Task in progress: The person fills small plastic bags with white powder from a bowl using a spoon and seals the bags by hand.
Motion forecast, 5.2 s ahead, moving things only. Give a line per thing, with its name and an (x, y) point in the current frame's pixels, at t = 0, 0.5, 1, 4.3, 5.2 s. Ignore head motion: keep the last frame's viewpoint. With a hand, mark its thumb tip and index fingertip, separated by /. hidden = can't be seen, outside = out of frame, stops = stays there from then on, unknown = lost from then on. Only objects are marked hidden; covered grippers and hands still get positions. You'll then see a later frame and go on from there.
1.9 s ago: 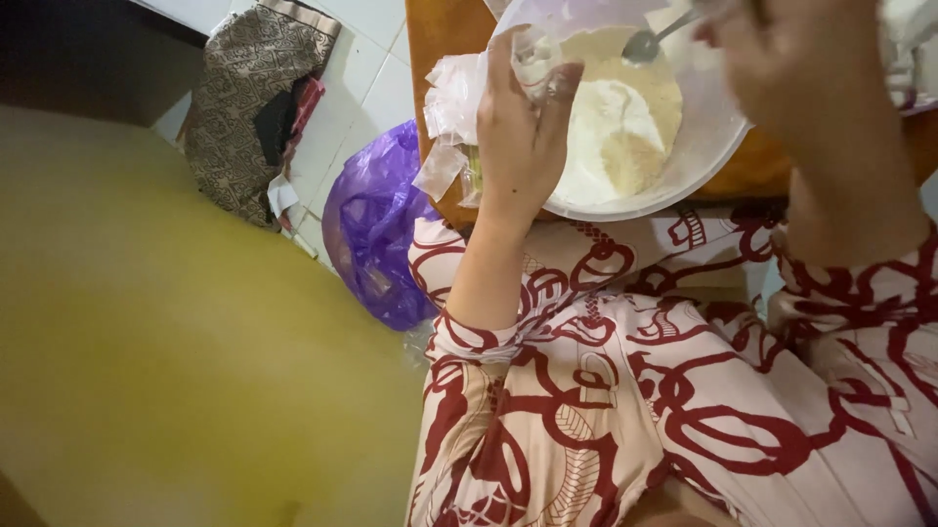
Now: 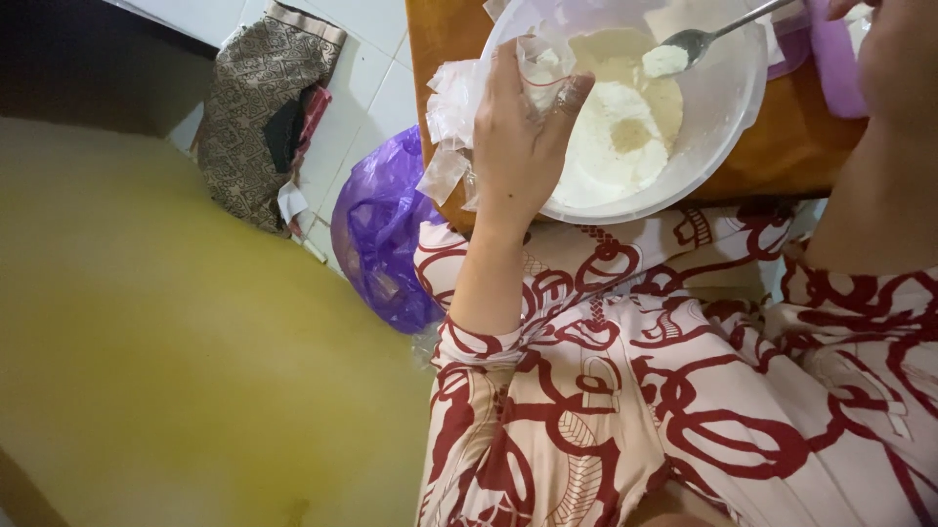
metal spoon: hidden hidden hidden (707, 16) (642, 49)
small clear zip bag with white powder: (544, 70) (553, 67) (575, 79) (586, 74) (551, 77)
left hand: (583, 81)/(541, 45) (591, 84)/(540, 40) (607, 94)/(559, 60) (617, 96)/(567, 51) (572, 90)/(547, 51)

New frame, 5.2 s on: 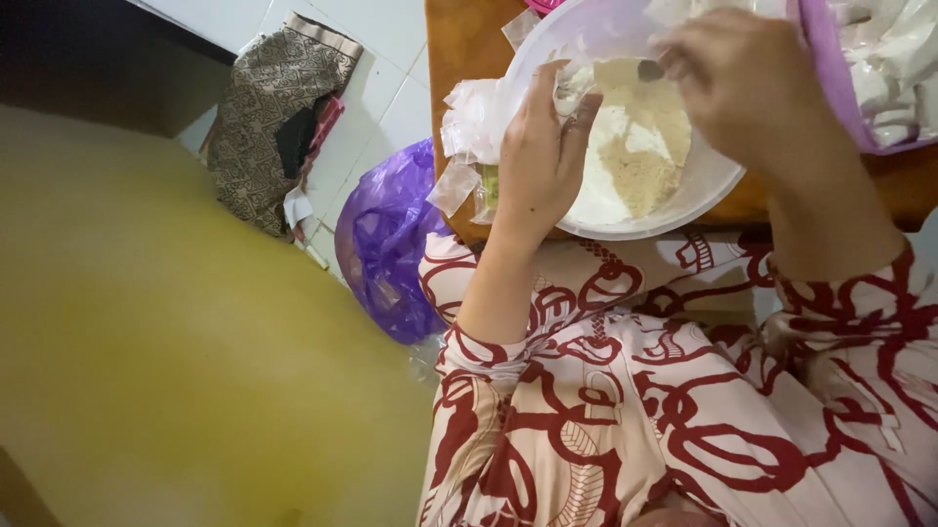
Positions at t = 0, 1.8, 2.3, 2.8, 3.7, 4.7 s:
metal spoon: (660, 67) hidden hidden (720, 31) (747, 40) (692, 104)
small clear zip bag with white powder: (573, 88) (580, 84) (582, 86) (598, 91) (575, 93) (571, 95)
left hand: (594, 101)/(571, 63) (614, 97)/(580, 58) (619, 99)/(578, 57) (626, 110)/(583, 71) (602, 107)/(579, 69) (604, 107)/(574, 67)

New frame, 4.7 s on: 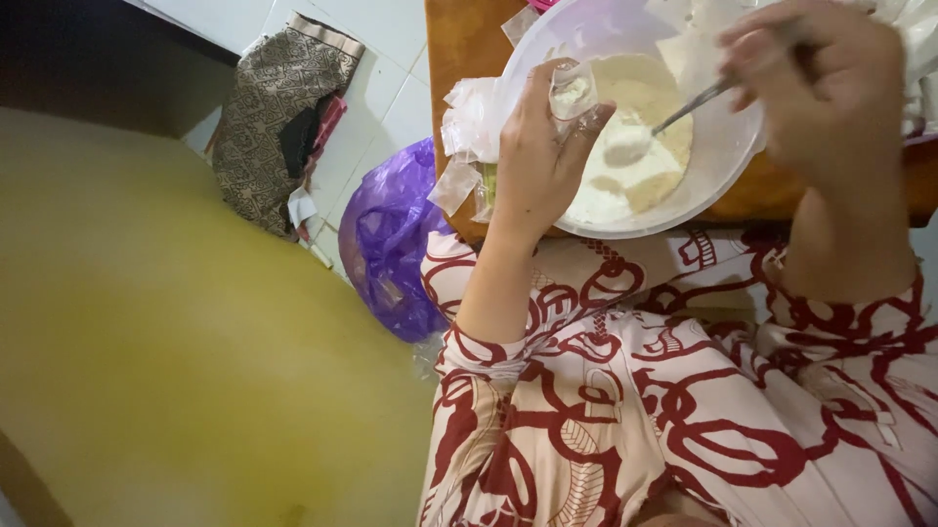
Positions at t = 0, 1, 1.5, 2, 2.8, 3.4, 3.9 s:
metal spoon: (695, 104) (763, 36) (767, 27) (751, 28) (667, 135) (650, 103) (641, 159)
small clear zip bag with white powder: (573, 95) (573, 90) (580, 92) (606, 93) (598, 104) (574, 96) (581, 91)
left hand: (606, 107)/(576, 67) (608, 104)/(576, 62) (615, 106)/(581, 65) (632, 118)/(587, 71) (628, 121)/(589, 78) (605, 103)/(574, 78) (611, 108)/(579, 75)
right hand: (745, 35)/(729, 36) (889, 9)/outside (936, 2)/(903, 11) outside/(910, 23) (719, 161)/(705, 177) (668, 70)/(658, 67) (702, 167)/(687, 156)

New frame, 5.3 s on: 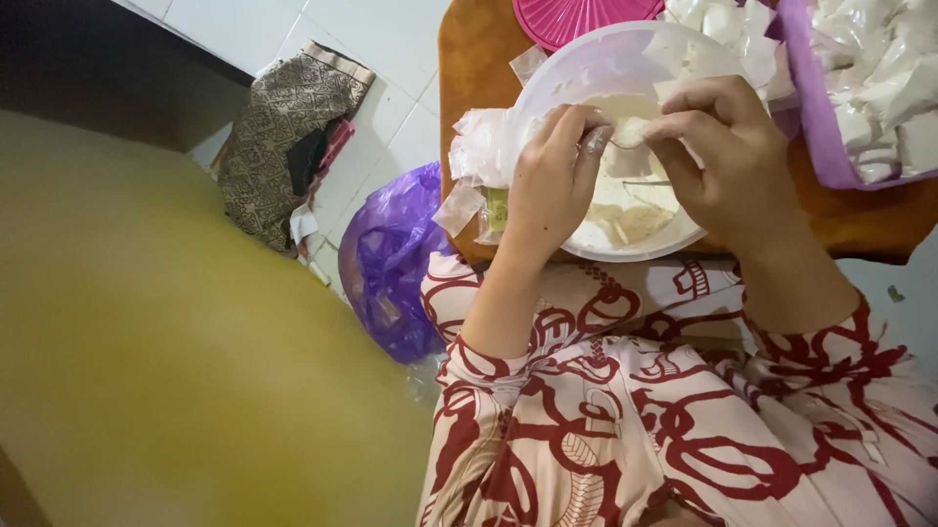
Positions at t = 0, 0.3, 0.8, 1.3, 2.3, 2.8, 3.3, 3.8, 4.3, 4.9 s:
small clear zip bag with white powder: (627, 135) (621, 144) (625, 145) (629, 148) (626, 150) (630, 157) (631, 156) (628, 165) (644, 156) (643, 153)
left hand: (604, 136)/(603, 127) (599, 137)/(599, 128) (602, 139)/(600, 131) (606, 137)/(603, 138) (609, 135)/(603, 144) (616, 141)/(608, 147) (633, 162)/(622, 144) (627, 172)/(624, 144) (628, 159)/(609, 145) (621, 154)/(601, 143)
right hand: (647, 137)/(654, 134) (640, 147)/(647, 140) (639, 140)/(650, 137) (650, 139)/(653, 141) (650, 153)/(656, 136) (654, 151)/(653, 124) (649, 162)/(648, 145) (640, 160)/(649, 151) (661, 148)/(673, 156) (664, 135)/(675, 129)

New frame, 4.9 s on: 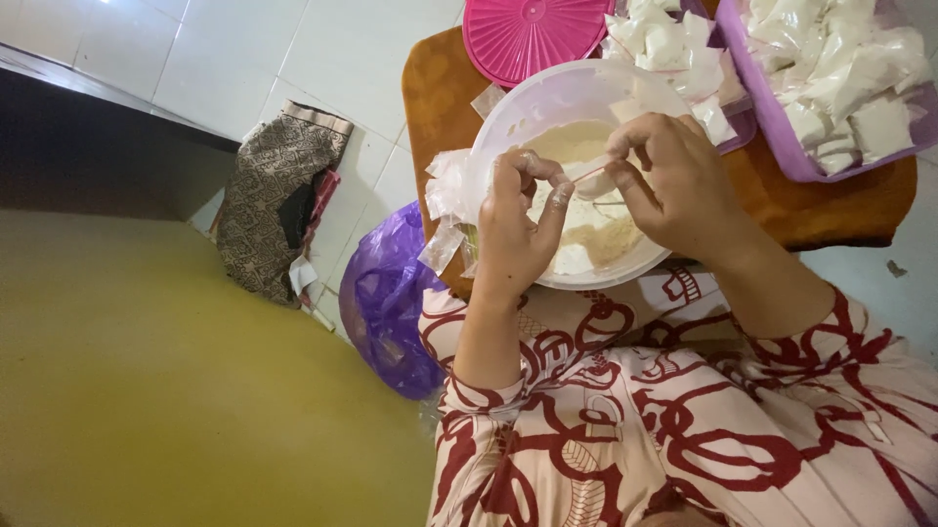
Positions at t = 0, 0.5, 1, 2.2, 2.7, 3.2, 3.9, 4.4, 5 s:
small clear zip bag with white powder: (589, 177) (576, 184) (581, 179) (562, 169) (583, 110) (678, 122) (651, 109) hidden hidden
left hand: (568, 182)/(547, 175) (569, 193)/(562, 184) (563, 188)/(551, 190) (557, 174)/(534, 170) (535, 156)/(508, 148) (511, 160)/(491, 159) (507, 165)/(488, 162) (491, 166)/(464, 157) (398, 201)/(387, 186)
right hand: (608, 158)/(617, 151) (588, 180)/(602, 175) (597, 159)/(608, 162) (569, 166)/(593, 170) (637, 112)/(638, 115) (710, 114)/(726, 120) (641, 148)/(640, 107) (561, 181)/(554, 142) (594, 167)/(589, 151)

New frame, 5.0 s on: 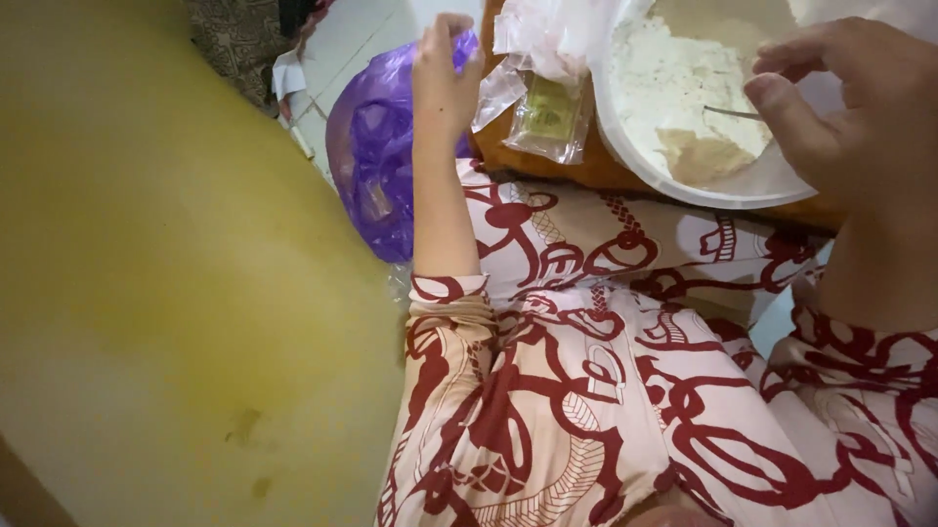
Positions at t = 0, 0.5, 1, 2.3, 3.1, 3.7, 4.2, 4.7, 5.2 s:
small empty clear zip bag: (497, 94) (494, 116) (762, 46) (824, 50) (805, 67) (796, 54) (823, 26) (827, 10) (814, 33)
left hand: (475, 59)/(470, 34) (497, 97)/(491, 85) (696, 77)/(716, 37) (756, 76)/(731, 79) (740, 86)/(725, 91) (734, 57)/(715, 71) (740, 79)/outside (701, 36)/outside (741, 107)/outside
right hand: (767, 79)/(774, 53) (746, 100)/(751, 81) (752, 59)/(755, 34) (744, 87)/(776, 54) (769, 73)/(783, 75) (735, 91)/(743, 106) (764, 73)/(776, 81) (786, 64)/(795, 78) (764, 71)/(775, 94)

